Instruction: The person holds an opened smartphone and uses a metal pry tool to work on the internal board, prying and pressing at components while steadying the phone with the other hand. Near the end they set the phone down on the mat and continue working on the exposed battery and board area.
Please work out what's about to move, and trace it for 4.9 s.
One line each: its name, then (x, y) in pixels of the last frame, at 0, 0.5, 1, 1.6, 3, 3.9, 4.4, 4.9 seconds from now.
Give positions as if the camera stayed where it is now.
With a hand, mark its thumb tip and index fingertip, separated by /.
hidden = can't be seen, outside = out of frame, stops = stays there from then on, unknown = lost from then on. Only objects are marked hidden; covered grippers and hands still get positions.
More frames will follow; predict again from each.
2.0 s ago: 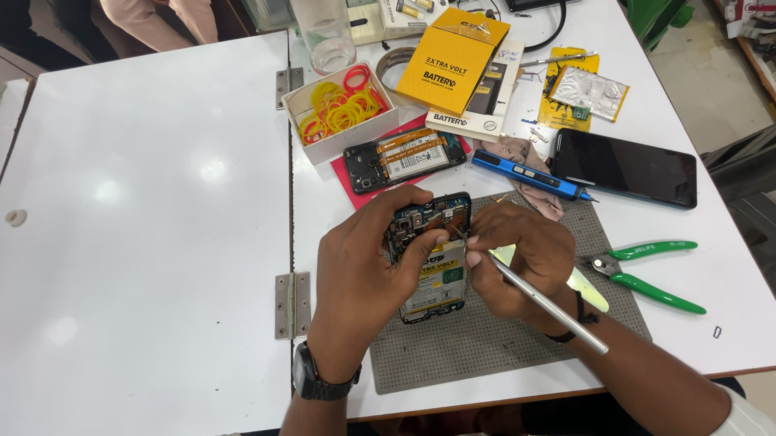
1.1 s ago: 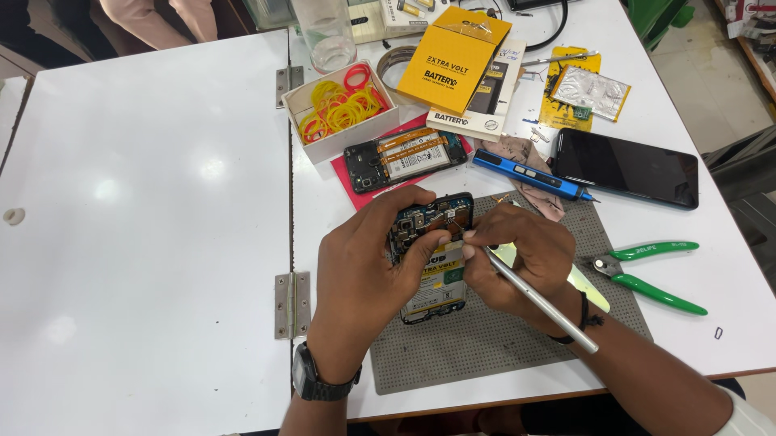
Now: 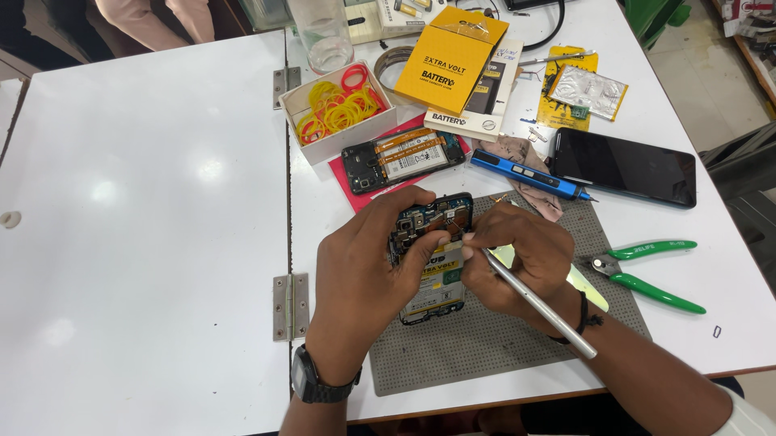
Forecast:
silver metal craft knife (pry tool): (526, 293) (535, 295) (537, 294) (539, 293) (536, 294) (537, 296) (535, 297) (542, 294)

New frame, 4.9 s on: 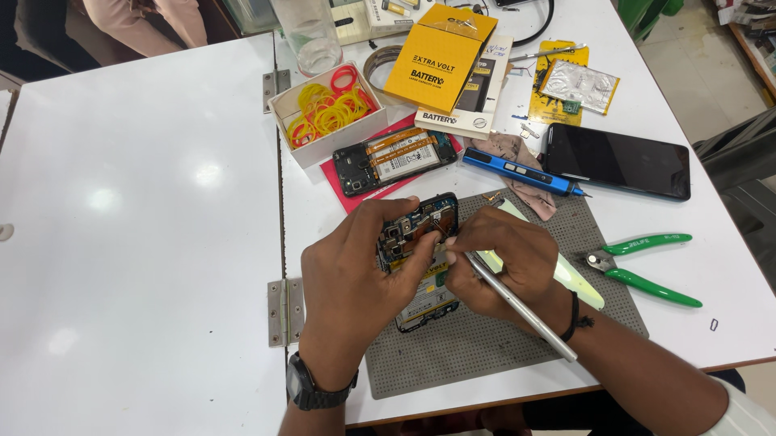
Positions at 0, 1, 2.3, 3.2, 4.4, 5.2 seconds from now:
opened smartphone with yellow-labelled battery: (423, 263) (434, 264) (444, 266) (434, 266) stops
silver metal craft knife (pry tool): (507, 294) (531, 299) (549, 307) (532, 300) stops
left hand: (432, 237)/(405, 204) (445, 231)/(412, 195) (455, 230)/(419, 190) (444, 231)/(410, 193) stops
right hand: (446, 254)/(461, 241) (460, 250)/(478, 241) (478, 254)/(496, 241) (465, 253)/(485, 243) stops

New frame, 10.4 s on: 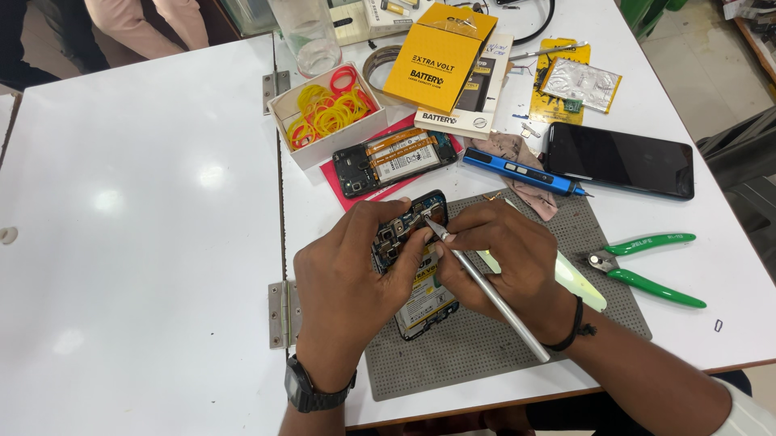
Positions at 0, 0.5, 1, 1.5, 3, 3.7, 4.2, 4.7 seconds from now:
opened smartphone with yellow-labelled battery: (420, 264) (420, 264) (420, 265) (423, 267) (422, 269) (418, 271) (413, 307) (287, 381)
silver metal craft knife (pry tool): (487, 289) (484, 288) (487, 293) (492, 294) (491, 296) (493, 303) (499, 304) (379, 363)
left hand: (425, 232)/(400, 208) (425, 232)/(400, 209) (424, 232)/(398, 208) (429, 233)/(403, 209) (426, 235)/(399, 211) (421, 235)/(393, 212) (423, 275)/(395, 246) (299, 336)/(271, 305)
right hand: (439, 249)/(460, 240) (439, 250)/(458, 245) (442, 251)/(456, 246) (441, 250)/(461, 245) (439, 255)/(459, 250) (442, 262)/(457, 255) (443, 261)/(461, 243) (351, 301)/(327, 304)

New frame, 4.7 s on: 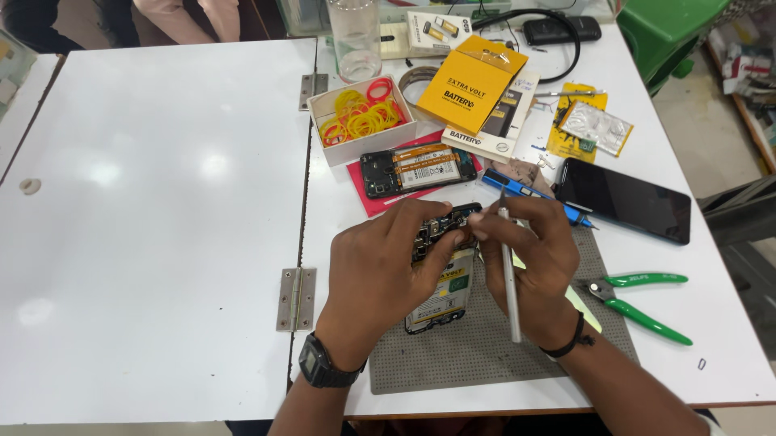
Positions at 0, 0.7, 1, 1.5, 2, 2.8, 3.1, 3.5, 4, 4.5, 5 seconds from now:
opened smartphone with yellow-labelled battery: (441, 269) (462, 267) (460, 267) (452, 267) (453, 263) (447, 261) (448, 261) (451, 258) (455, 252) stops
silver metal craft knife (pry tool): (508, 264) (527, 266) (530, 267) (544, 267) (530, 279) (517, 280) (517, 281) (514, 286) (530, 266) (525, 275) (525, 277)
left hand: (464, 234)/(445, 213) (476, 236)/(459, 207) (475, 233)/(461, 207) (475, 237)/(453, 216) (470, 228)/(459, 220) (460, 234)/(462, 218) (459, 234)/(462, 217) (461, 235)/(462, 216) (462, 238)/(461, 217) (465, 241)/(458, 220) (467, 249)/(462, 228)
right hand: (484, 226)/(483, 217) (489, 229)/(497, 231) (488, 228)/(497, 232) (491, 231)/(522, 232) (481, 243)/(503, 249) (478, 244)/(489, 254) (480, 244)/(490, 251) (479, 242)/(489, 257) (477, 231)/(506, 229) (475, 242)/(500, 247) (477, 243)/(503, 246)

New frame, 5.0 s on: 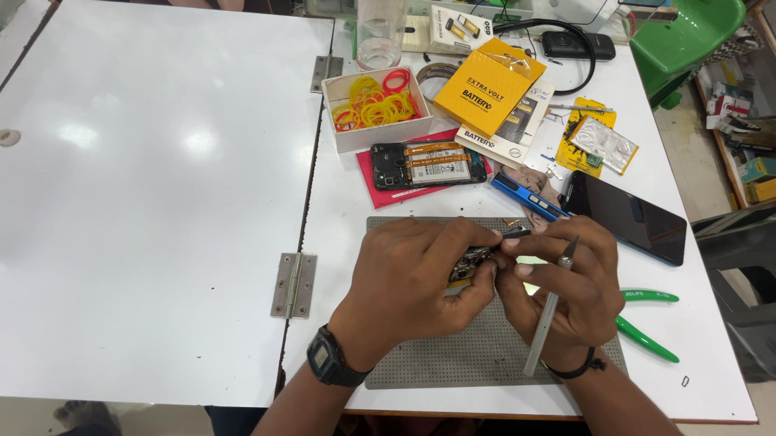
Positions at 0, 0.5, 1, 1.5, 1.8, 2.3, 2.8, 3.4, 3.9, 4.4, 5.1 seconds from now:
opened smartphone with yellow-labelled battery: (472, 266) (476, 269) (491, 272) (484, 265) (486, 265) (494, 262) (498, 265) (501, 263) (510, 268) (517, 275) (494, 272)
silver metal craft knife (pry tool): (552, 303) (561, 278) (574, 291) (567, 304) (571, 306) (576, 300) (579, 304) (578, 301) (584, 303) (583, 303) (563, 299)
left hand: (488, 265)/(487, 241) (486, 284)/(490, 245) (508, 270)/(504, 249) (499, 263)/(484, 227) (499, 266)/(480, 251) (506, 261)/(492, 240) (513, 273)/(500, 246) (521, 274)/(502, 251) (524, 271)/(510, 253) (527, 273)/(514, 260) (508, 269)/(498, 248)
right hand: (495, 257)/(531, 266) (494, 250)/(540, 229) (510, 259)/(565, 253) (507, 263)/(555, 261) (508, 269)/(551, 269) (514, 261)/(554, 264) (520, 263)/(557, 261) (526, 254)/(556, 257) (537, 258)/(564, 257) (541, 266)/(561, 263) (527, 250)/(540, 254)

